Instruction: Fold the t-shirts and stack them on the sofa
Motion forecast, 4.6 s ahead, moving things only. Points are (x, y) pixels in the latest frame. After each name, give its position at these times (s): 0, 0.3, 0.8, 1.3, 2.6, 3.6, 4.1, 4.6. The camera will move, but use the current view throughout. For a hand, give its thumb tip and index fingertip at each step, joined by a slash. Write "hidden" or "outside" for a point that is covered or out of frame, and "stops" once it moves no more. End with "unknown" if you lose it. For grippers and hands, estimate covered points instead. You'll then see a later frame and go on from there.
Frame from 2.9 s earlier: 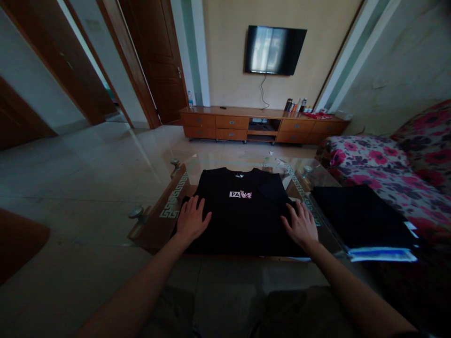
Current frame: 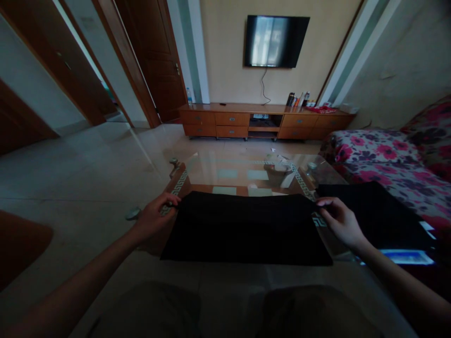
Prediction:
black t-shirt with chest logo: (247, 227) (251, 248) (251, 248) (246, 231) stops
left hand: (176, 208)/(175, 205) (173, 236)/(177, 235) (200, 231)/(202, 232) (229, 233)/(224, 208) (213, 211)/(207, 195) (239, 233)/(245, 216) (219, 221)/(217, 204) (207, 212)/(202, 197)
right hand: (319, 210)/(319, 205) (325, 238)/(323, 233) (310, 234)/(302, 231) (260, 241)/(264, 217) (279, 208)/(288, 198) (252, 225)/(252, 211) (271, 219)/(275, 204) (283, 214)/(289, 202)

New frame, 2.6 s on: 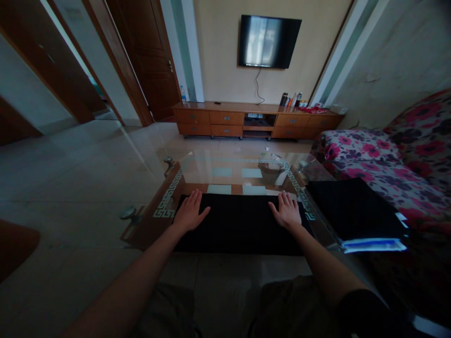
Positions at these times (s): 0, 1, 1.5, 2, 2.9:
left hand: (208, 208)/(202, 192) (234, 228)/(239, 212) (215, 218)/(212, 201) (203, 209)/(198, 195) (186, 207)/(172, 203)
right hand: (271, 204)/(280, 194) (246, 220)/(246, 207) (264, 214)/(268, 200) (275, 210)/(281, 198) (276, 202)/(280, 193)

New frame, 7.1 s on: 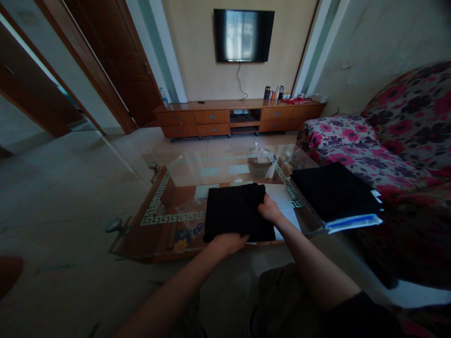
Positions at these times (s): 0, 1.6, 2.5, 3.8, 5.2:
black t-shirt with chest logo: (239, 212) (239, 231) (234, 227) (231, 211) (240, 222)
left hand: (251, 231)/(248, 221) (217, 212)/(216, 212) (201, 197)/(211, 202) (226, 222)/(225, 203) (213, 226)/(211, 219)
right hand: (261, 208)/(261, 199) (251, 207)/(253, 206) (255, 200)/(249, 193) (239, 211)/(240, 197) (254, 205)/(260, 210)

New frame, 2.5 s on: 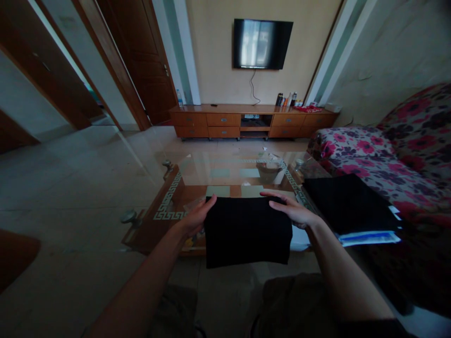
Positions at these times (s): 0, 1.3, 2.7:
black t-shirt with chest logo: (248, 230) (243, 214) (251, 226)
left hand: (218, 197)/(225, 203) (237, 224)/(237, 205) (225, 227)/(222, 220)
right hand: (271, 205)/(263, 198) (250, 214)/(252, 201) (265, 210)/(271, 215)

